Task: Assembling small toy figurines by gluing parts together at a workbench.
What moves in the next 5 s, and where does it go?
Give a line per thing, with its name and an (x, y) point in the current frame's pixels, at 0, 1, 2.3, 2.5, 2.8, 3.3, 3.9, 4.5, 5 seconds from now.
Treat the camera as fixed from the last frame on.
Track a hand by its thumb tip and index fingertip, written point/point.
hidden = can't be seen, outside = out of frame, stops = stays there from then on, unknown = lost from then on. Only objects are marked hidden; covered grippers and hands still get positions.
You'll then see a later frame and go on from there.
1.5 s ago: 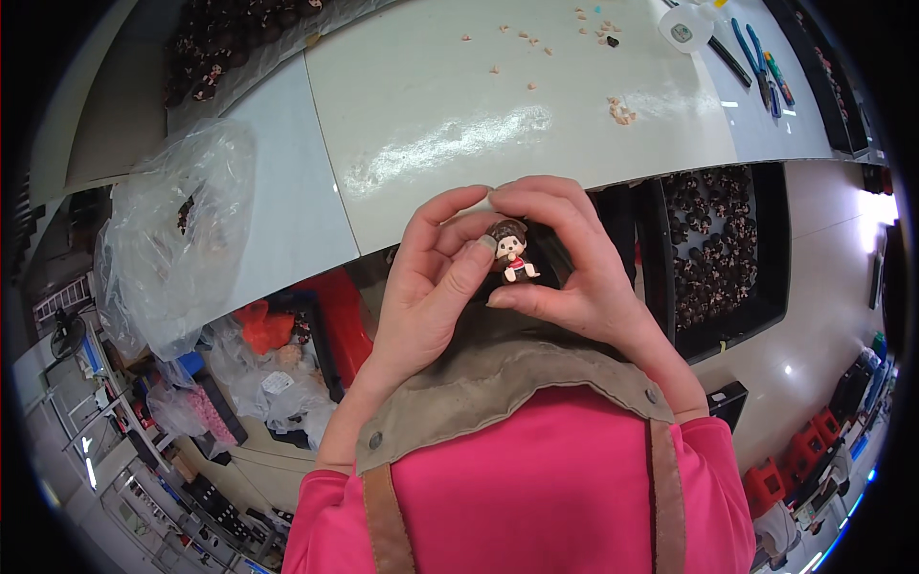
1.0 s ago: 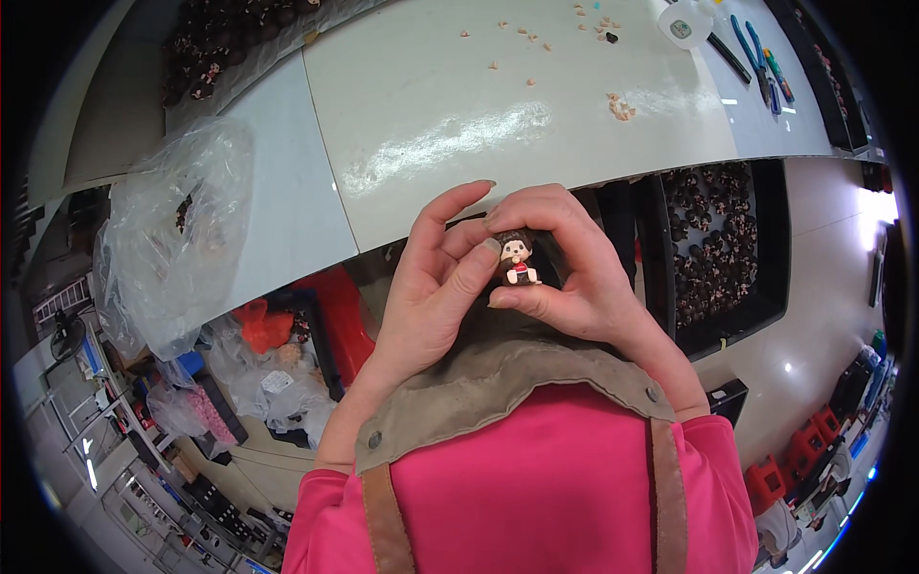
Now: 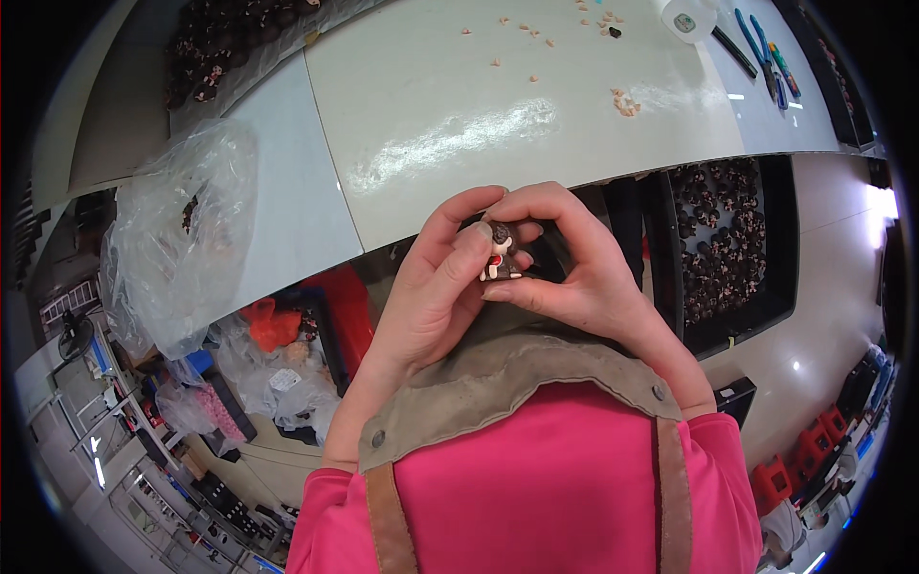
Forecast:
small brown monkey figurine with red bib: (498, 251) (492, 248) (477, 242) (478, 241) (479, 240) (482, 237) (482, 236) (480, 237) (475, 229)
left hand: (476, 230)/(494, 186) (464, 222)/(485, 182) (442, 217)/(483, 180) (442, 216)/(480, 177) (444, 221)/(476, 178) (445, 231)/(479, 182) (451, 234)/(475, 182) (452, 237)/(472, 180) (444, 235)/(461, 173)
right hand: (497, 295)/(503, 218) (497, 286)/(501, 214) (490, 288)/(487, 204) (490, 280)/(490, 202) (495, 274)/(495, 207) (492, 273)/(492, 207) (494, 263)/(484, 212) (493, 261)/(479, 211) (501, 260)/(497, 215)

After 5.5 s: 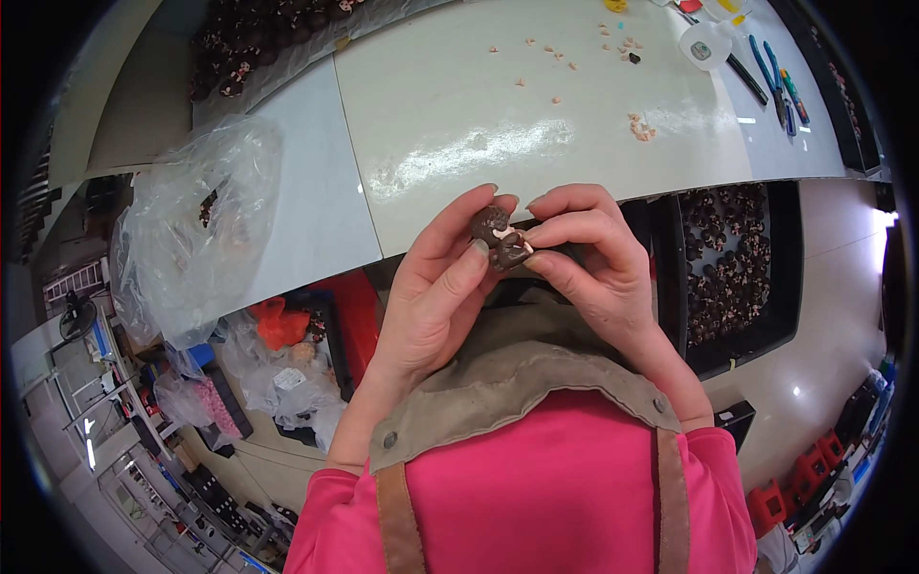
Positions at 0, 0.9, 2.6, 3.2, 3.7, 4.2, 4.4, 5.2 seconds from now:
left hand: (477, 252)/(484, 186) (480, 251)/(486, 198) (472, 251)/(485, 195) (472, 249)/(490, 192) (462, 240)/(483, 193) stops
right hand: (530, 267)/(532, 237) (542, 256)/(540, 233) (510, 282)/(518, 254) (512, 286)/(527, 242) (515, 281)/(540, 229) (513, 279)/(534, 232) (514, 275)/(527, 232) (511, 281)/(534, 241)

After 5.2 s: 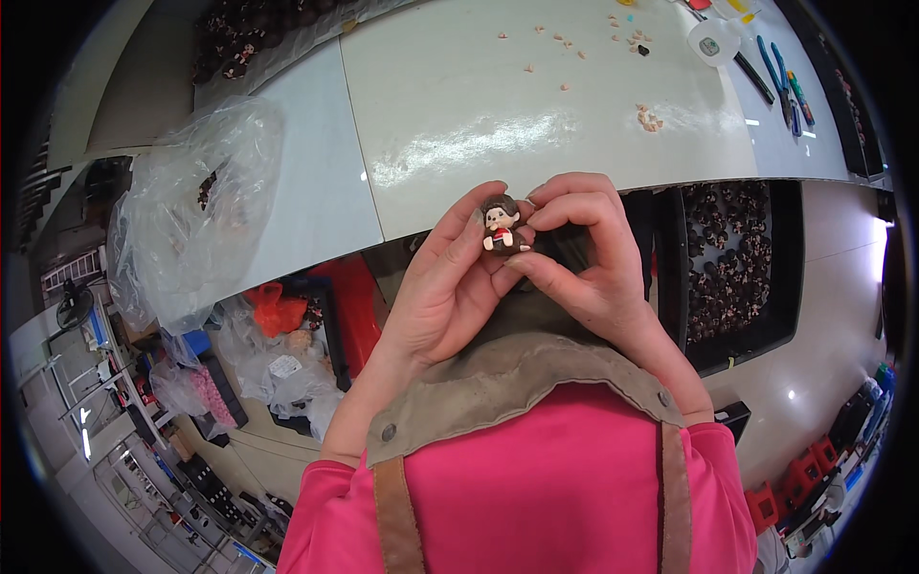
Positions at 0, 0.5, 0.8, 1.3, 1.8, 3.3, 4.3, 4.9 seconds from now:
small brown monkey figurine with red bib: (503, 224) (525, 219) (689, 243) hidden hidden hidden hidden hidden
small brown monkey figurine with red bib: hidden hidden hidden hidden (471, 108) (538, 230) stops
left hand: (466, 220)/(495, 182) (491, 222)/(508, 192) (519, 161)/(522, 107) outside (428, 93)/(442, 81) (522, 241)/(526, 182) (519, 246)/(522, 198) (510, 230)/(526, 185)
right hand: (516, 263)/(541, 221) (525, 260)/(546, 212) (682, 257)/(692, 237) (731, 264)/(735, 258) (575, 227)/(579, 177) (546, 272)/(561, 232) (546, 266)/(554, 242) (558, 255)/(569, 235)

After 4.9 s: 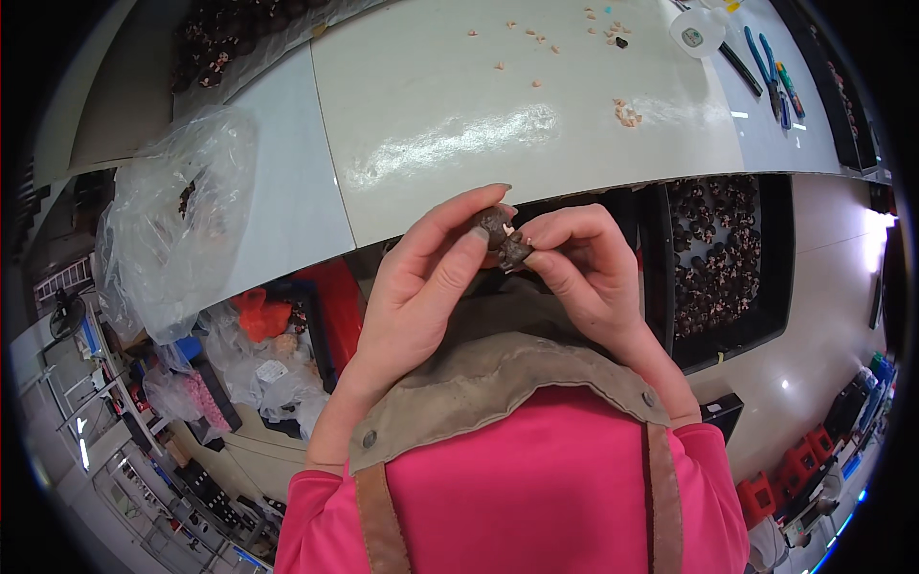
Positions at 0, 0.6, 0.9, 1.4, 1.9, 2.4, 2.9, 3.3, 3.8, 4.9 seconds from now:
left hand: (477, 240)/(493, 192) (462, 220)/(499, 195) (460, 214)/(502, 205) (466, 219)/(499, 206) (470, 223)/(507, 200) (470, 226)/(504, 198) (477, 234)/(505, 195) (486, 244)/(502, 206) (486, 247)/(500, 211) (468, 229)/(500, 192)
right hand: (530, 262)/(540, 241) (540, 257)/(536, 240) (526, 268)/(535, 232) (510, 288)/(515, 227) (519, 276)/(524, 222) (521, 272)/(524, 222) (535, 257)/(520, 241) (535, 251)/(525, 249) (522, 261)/(517, 253) (513, 273)/(505, 251)

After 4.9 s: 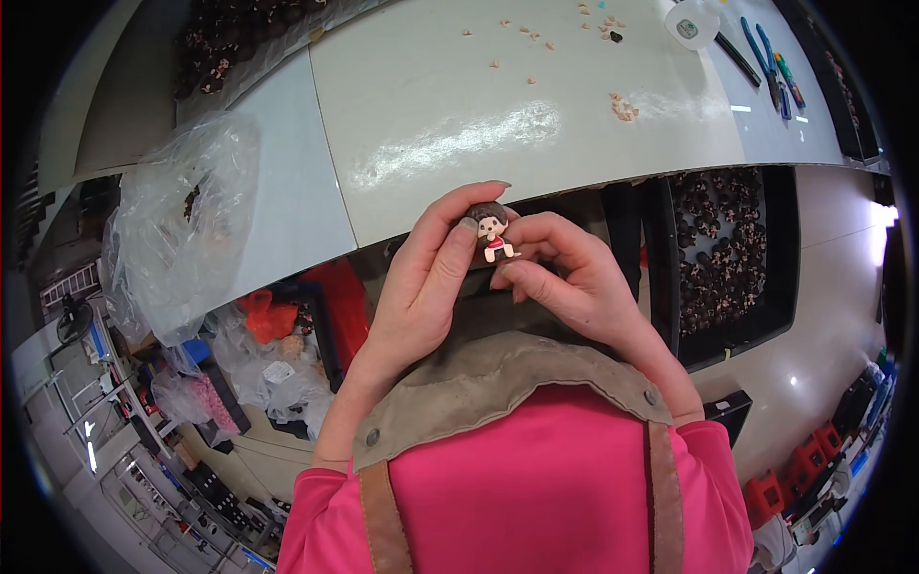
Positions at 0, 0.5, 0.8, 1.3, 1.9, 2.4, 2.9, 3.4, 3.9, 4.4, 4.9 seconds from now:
small brown monkey figurine with red bib: (492, 232) (489, 230) (492, 230) (495, 228) (499, 225) (501, 226) (504, 251) (469, 217) (469, 218) (487, 236) (466, 212)
left hand: (464, 226)/(496, 189) (463, 226)/(489, 181) (462, 227)/(488, 181) (468, 230)/(490, 184) (467, 229)/(492, 182) (473, 237)/(494, 185) (497, 257)/(522, 219) (457, 229)/(457, 180) (456, 236)/(459, 188) (477, 245)/(495, 206) (472, 231)/(469, 191)
right hand: (511, 270)/(503, 248) (507, 266)/(509, 238) (503, 278)/(508, 262) (509, 268)/(510, 271) (513, 263)/(504, 273) (511, 256)/(489, 262) (508, 256)/(477, 262) (498, 256)/(483, 264) (487, 235)/(462, 251) (493, 254)/(456, 255) (477, 241)/(458, 251)

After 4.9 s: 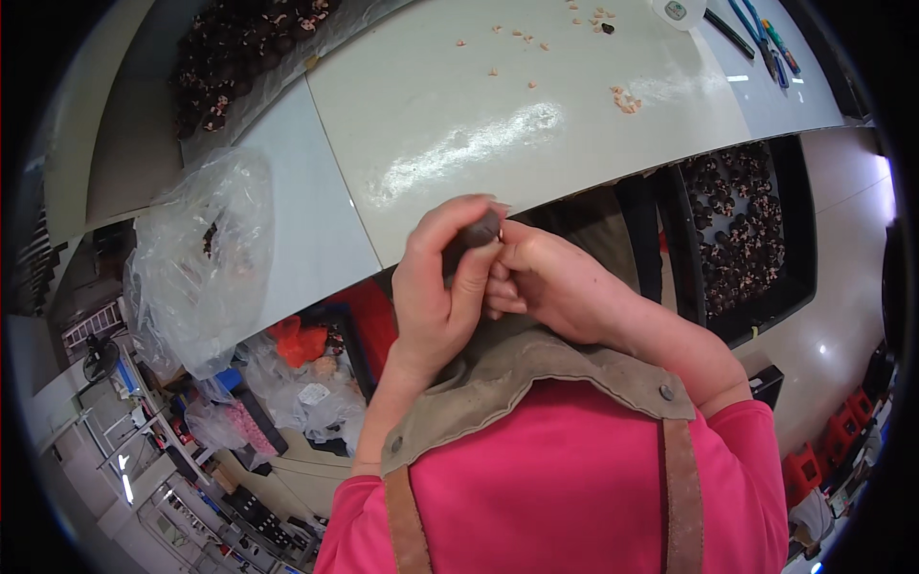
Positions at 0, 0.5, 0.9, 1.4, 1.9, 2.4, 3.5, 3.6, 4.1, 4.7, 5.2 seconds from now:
small brown monkey figurine with red bib: (484, 228) (449, 184) (457, 181) (427, 171) (432, 165) (451, 163) (466, 177) (461, 179) (457, 172) stops
left hand: (492, 246)/(485, 208) (449, 198)/(431, 156) (454, 197)/(440, 151) (435, 178)/(425, 142) (423, 158)/(424, 135) (453, 160)/(448, 141) (449, 141)/(458, 150) (449, 142)/(460, 150) (435, 142)/(451, 149) (432, 140)/(450, 148) (439, 145)/(453, 149)
right hand: (498, 255)/(481, 266) (477, 207)/(480, 235) (478, 199)/(468, 231) (452, 201)/(448, 218) (477, 200)/(470, 171) (496, 197)/(492, 172) (491, 185)/(487, 164) (489, 189)/(485, 168) (483, 165)/(485, 150) (482, 186)/(474, 165) (488, 190)/(486, 168)

